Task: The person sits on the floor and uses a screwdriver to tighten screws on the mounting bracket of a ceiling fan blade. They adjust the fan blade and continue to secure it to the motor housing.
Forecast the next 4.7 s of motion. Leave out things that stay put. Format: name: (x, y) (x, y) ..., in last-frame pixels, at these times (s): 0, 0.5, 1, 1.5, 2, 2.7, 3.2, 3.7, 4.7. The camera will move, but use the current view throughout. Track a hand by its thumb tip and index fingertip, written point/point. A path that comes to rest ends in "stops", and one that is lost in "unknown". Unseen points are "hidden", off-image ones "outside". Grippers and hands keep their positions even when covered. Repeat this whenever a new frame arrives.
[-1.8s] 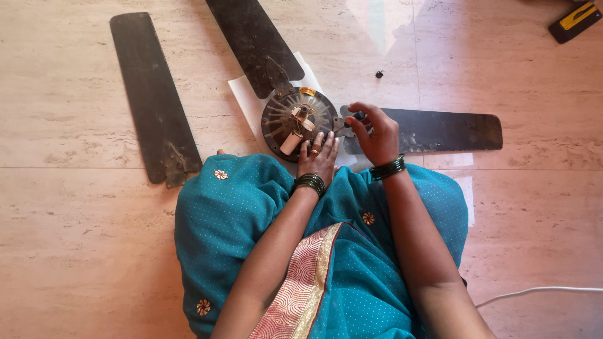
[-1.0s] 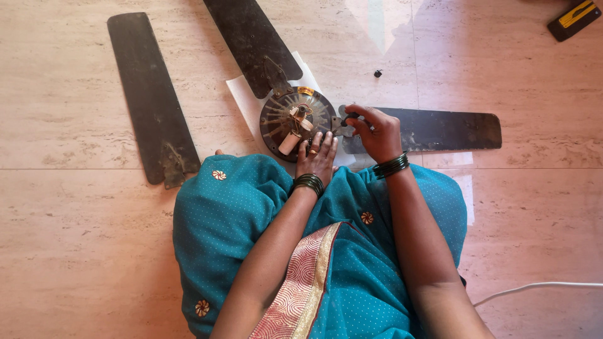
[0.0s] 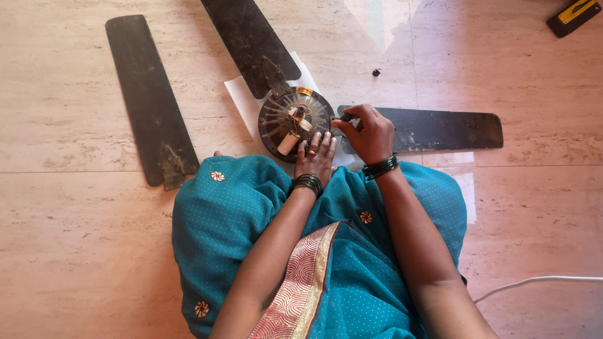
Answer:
black-handled screwdriver: (345, 119) (347, 117) (358, 117) (402, 116) (466, 131) (423, 125) (432, 140) (440, 154) (386, 131)
left hand: (336, 167)/(334, 138) (337, 167)/(335, 137) (336, 166)/(336, 137) (326, 157)/(341, 136) (329, 151)/(339, 136) (330, 146)/(334, 127) (332, 150)/(336, 130) (332, 151)/(335, 133) (332, 155)/(337, 137)
right hand: (334, 122)/(348, 112) (335, 120)/(353, 112) (353, 115)/(365, 105) (416, 101)/(422, 92) (502, 105)/(494, 103) (412, 129)/(419, 122) (407, 140)/(408, 133) (408, 139)/(410, 134) (373, 134)/(375, 127)

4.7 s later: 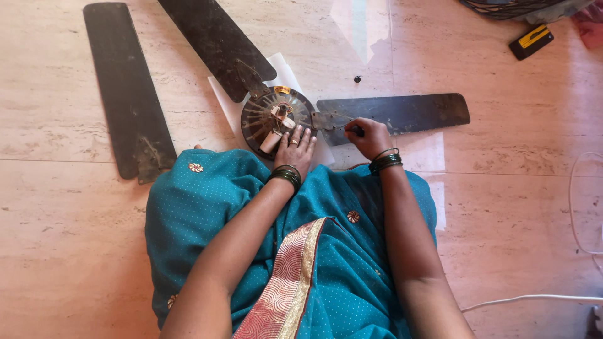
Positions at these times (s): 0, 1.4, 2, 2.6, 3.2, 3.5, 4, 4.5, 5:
black-handled screwdriver: (358, 132) (324, 118) (350, 125) (352, 132) (320, 119) (325, 116) (339, 94) (324, 99) (319, 100)
left hand: (307, 153)/(313, 136) (317, 158)/(316, 136) stops
right hand: (346, 134)/(348, 127) (315, 114)/(314, 110) (310, 118)/(308, 116) (312, 119)/(309, 119) (310, 117)/(310, 116) (313, 117)/(312, 109) (337, 89)/(341, 82) (318, 97)/(327, 89) (306, 101)/(315, 78)

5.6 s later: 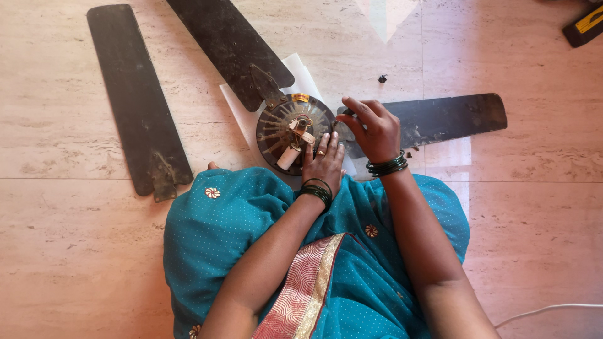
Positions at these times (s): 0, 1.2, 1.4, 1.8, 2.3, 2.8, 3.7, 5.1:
right hand: (339, 116)/(345, 97) (354, 108)/(352, 93) (342, 113)/(344, 95) (341, 114)/(342, 99) (343, 115)/(343, 99) (341, 118)/(342, 101) (347, 118)/(342, 99) (348, 116)/(345, 97)

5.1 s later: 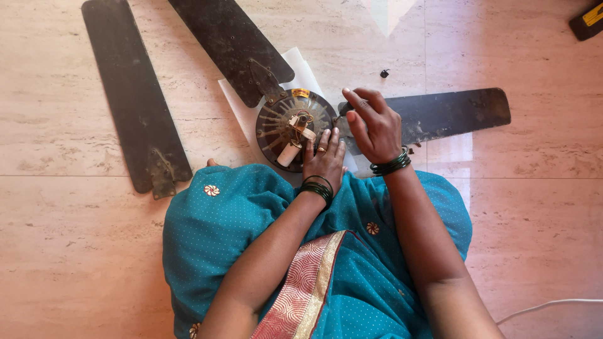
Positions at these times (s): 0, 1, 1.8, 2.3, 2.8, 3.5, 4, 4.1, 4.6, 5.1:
black-handled screwdriver: (345, 109) (347, 110) (346, 110) (349, 106) (349, 107) (348, 111) (350, 107) (351, 106) (355, 106) (384, 124)
right hand: (349, 110)/(346, 91) (341, 109)/(350, 100) (347, 110)/(344, 90) (349, 105)/(352, 93) (344, 105)/(349, 98) (348, 109)/(346, 85) (347, 108)/(351, 97) (345, 107)/(351, 96) (354, 106)/(356, 98) (385, 116)/(384, 102)

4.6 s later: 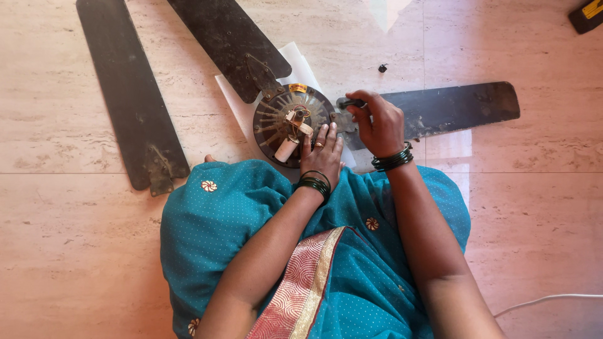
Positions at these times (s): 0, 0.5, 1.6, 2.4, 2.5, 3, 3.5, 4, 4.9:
dark ceiling fan motor with two blades: (294, 125) (291, 122) (306, 128) (310, 116) (312, 113) (311, 113) (310, 107) (311, 105) (311, 93)
black-handled screwdriver: (351, 103) (379, 120) hidden hidden hidden hidden hidden hidden hidden
left hand: (343, 162)/(340, 136) (341, 161)/(340, 144) (292, 151)/(277, 144) (320, 167)/(288, 144) (322, 167)/(292, 143) (310, 159)/(286, 123) (313, 155)/(291, 128) (314, 153)/(295, 124) (321, 142)/(296, 113)
right hand: (349, 103)/(351, 95) (379, 111)/(378, 98) (343, 182)/(342, 160) (352, 159)/(356, 132) (351, 159)/(352, 136) (337, 168)/(348, 153) (341, 159)/(352, 146) (335, 159)/(352, 148) (342, 139)/(359, 134)

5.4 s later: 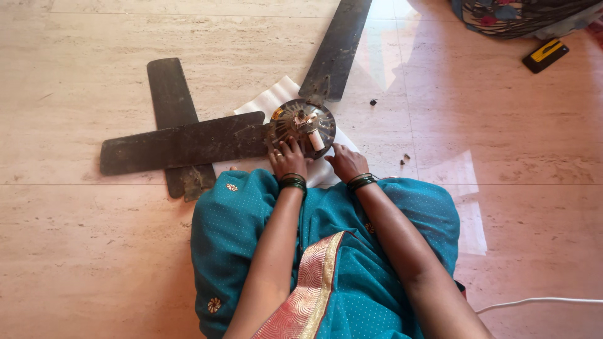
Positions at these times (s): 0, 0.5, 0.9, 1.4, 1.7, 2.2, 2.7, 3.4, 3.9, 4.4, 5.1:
left hand: (311, 161)/(290, 137) (318, 182)/(314, 180) (324, 183)/(322, 179) (275, 202)/(276, 204) (306, 219)/(306, 219) (305, 219)/(304, 217) (298, 224)/(296, 218) (328, 187)/(320, 181) (322, 183)/(312, 175) (319, 171)/(311, 164) (212, 180)/(197, 160)
right hand: (326, 157)/(335, 147) (329, 166)/(331, 158) (323, 172)/(328, 163) (319, 190)/(322, 182) (321, 194)/(323, 186) (321, 189)/(322, 185) (318, 193)/(323, 187) (340, 175)/(344, 173) (344, 179)/(344, 179) (334, 180)/(333, 181) (335, 179)/(335, 178)

